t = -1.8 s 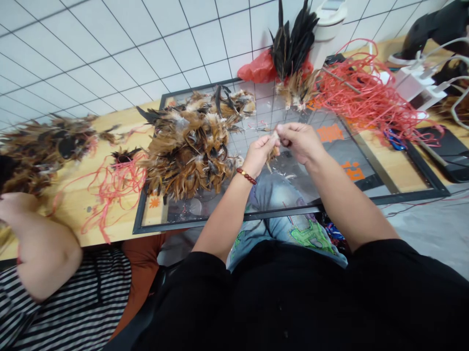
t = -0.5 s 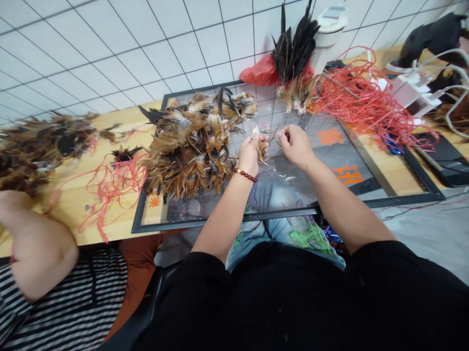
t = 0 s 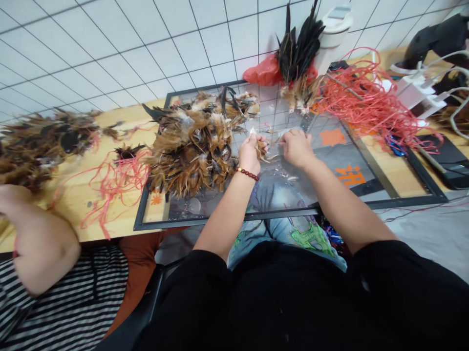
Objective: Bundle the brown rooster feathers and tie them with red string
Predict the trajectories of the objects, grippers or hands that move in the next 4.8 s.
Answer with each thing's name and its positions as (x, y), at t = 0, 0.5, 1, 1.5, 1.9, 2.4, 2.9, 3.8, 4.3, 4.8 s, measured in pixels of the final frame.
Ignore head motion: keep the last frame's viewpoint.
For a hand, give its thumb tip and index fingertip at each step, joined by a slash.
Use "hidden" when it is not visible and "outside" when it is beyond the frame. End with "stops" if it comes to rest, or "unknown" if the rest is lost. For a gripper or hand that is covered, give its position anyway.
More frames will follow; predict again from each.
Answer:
small bunch of brown feathers: (259, 145) (256, 146) (262, 144) (269, 146) (268, 145) (267, 140) (271, 142) (273, 141) (248, 139) (265, 143)
left hand: (255, 131)/(257, 138) (252, 131)/(256, 138) (258, 129)/(261, 134) (269, 129)/(269, 137) (268, 129)/(270, 134) (268, 130)/(268, 135) (271, 132)/(273, 133) (278, 131)/(276, 144) (245, 127)/(249, 134) (263, 130)/(265, 137)
right hand: (281, 143)/(278, 144) (281, 137)/(279, 141) (271, 139)/(273, 144) (275, 128)/(278, 137) (270, 132)/(273, 137) (268, 131)/(274, 140) (267, 135)/(278, 138) (273, 132)/(279, 133) (276, 147)/(275, 148) (272, 138)/(271, 140)

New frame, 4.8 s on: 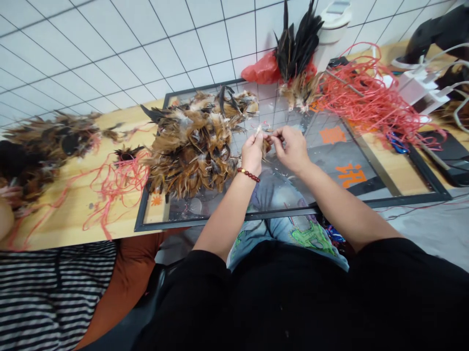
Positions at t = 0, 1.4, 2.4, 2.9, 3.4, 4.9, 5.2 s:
small bunch of brown feathers: (265, 142) (272, 147) (246, 141) (265, 145) (265, 145) (273, 147) (272, 148)
left hand: (263, 129)/(265, 136) (279, 130)/(277, 141) (246, 129)/(250, 135) (262, 129)/(265, 134) (264, 130)/(266, 134) (281, 132)/(276, 145) (280, 132)/(277, 144)
right hand: (272, 137)/(271, 139) (275, 127)/(279, 136) (273, 140)/(272, 142) (268, 140)/(271, 144) (268, 136)/(272, 132) (283, 117)/(280, 129) (274, 134)/(273, 139)

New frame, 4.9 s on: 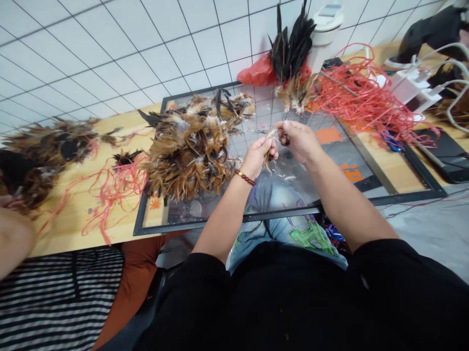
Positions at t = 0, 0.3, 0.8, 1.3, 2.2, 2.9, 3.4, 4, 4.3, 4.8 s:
small bunch of brown feathers: (269, 148) (269, 150) (252, 145) (254, 142) (258, 142) (262, 141) (263, 141) (263, 143) (256, 142) (263, 146)
left hand: (277, 133)/(273, 146) (276, 133)/(273, 145) (248, 119)/(250, 135) (253, 127)/(255, 140) unknown
right hand: (278, 118)/(276, 130) (269, 136)/(269, 140) (288, 115)/(286, 121) (262, 123)/(259, 120) (281, 130)/(281, 130) (267, 141)/(269, 142) (270, 137)/(272, 138) (279, 129)/(285, 132) (289, 121)/(295, 125) (278, 132)/(283, 134)

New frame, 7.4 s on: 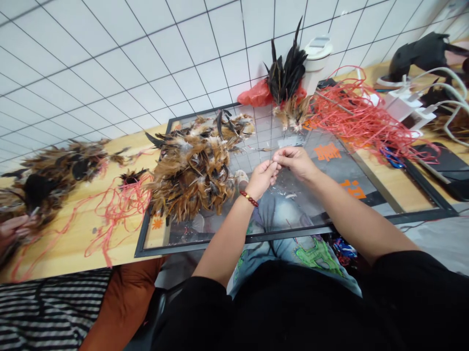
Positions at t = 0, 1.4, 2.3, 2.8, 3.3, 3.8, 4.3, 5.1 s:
small bunch of brown feathers: (273, 170) (268, 161) (270, 169) (262, 168) (263, 164) (267, 172) (276, 176) (270, 171)
short piece of red string: (275, 160) (272, 159) (276, 159) (265, 158) (264, 161) (276, 162) (273, 165) (275, 160)
left hand: (281, 160)/(279, 169) (270, 157)/(270, 166) (271, 157)/(273, 165) (263, 155)/(265, 160) (264, 149)/(264, 158) (272, 158)/(270, 160) (279, 170)/(278, 177) (277, 157)/(276, 162)
right hand: (272, 158)/(275, 162) (268, 162)/(271, 168) (273, 155)/(277, 159) (267, 161)/(263, 156) (265, 169)/(267, 164) (273, 153)/(278, 156) (270, 164)/(275, 165) (272, 158)/(279, 160)

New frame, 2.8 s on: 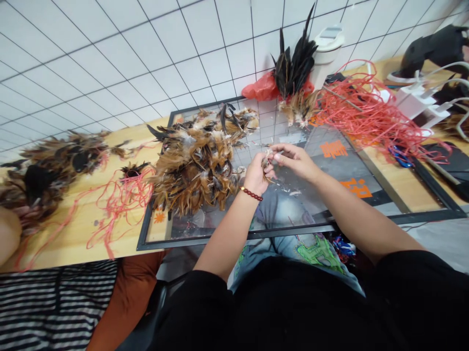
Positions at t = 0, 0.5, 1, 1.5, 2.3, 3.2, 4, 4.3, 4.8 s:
small bunch of brown feathers: (267, 164) (268, 159) (272, 168) (281, 172) (275, 167) (270, 160) (278, 158) (280, 152) (271, 155)
short piece of red string: (270, 154) (269, 156) (282, 158) (278, 161) (280, 155) (274, 157) (281, 151) (288, 148) (277, 154)
left hand: (268, 151)/(270, 156) (270, 144)/(269, 153) (277, 153)/(276, 156) (284, 166)/(282, 173) (282, 153)/(281, 158) (272, 152)/(274, 155) (275, 152)/(274, 158) (281, 154)/(277, 164) (269, 141)/(266, 159)
right hand: (273, 157)/(268, 151) (270, 164)/(271, 160) (280, 148)/(283, 152) (276, 160)/(280, 161) (278, 153)/(285, 156) (275, 158)/(278, 160) (277, 146)/(283, 150) (288, 142)/(293, 145) (277, 151)/(285, 156)

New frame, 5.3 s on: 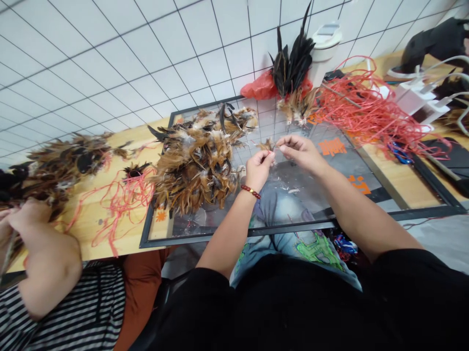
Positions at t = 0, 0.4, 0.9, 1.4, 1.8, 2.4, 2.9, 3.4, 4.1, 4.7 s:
small bunch of brown feathers: (268, 148) (271, 147) (274, 151) (271, 151) (272, 150) (270, 161) (270, 159) (271, 156) (265, 139) (270, 145)
short piece of red string: (274, 152) (275, 152) (275, 155) (275, 156) (274, 155) (271, 159) (271, 157) (272, 153) (275, 145) (278, 139)
left hand: (275, 153)/(274, 158) (277, 151)/(274, 156) (276, 154)/(268, 156) (278, 158)/(266, 156) (270, 164)/(267, 157) (268, 161)/(266, 158) (263, 162)/(262, 158) (271, 157)/(270, 157) (260, 153)/(257, 148) (257, 149)/(257, 148)
right hand: (276, 149)/(276, 148) (272, 151)/(278, 155) (277, 150)/(281, 153) (276, 148)/(281, 152) (271, 151)/(273, 151) (274, 160)/(271, 164) (277, 155)/(277, 157) (272, 151)/(275, 153) (279, 140)/(282, 139) (278, 139)/(286, 141)

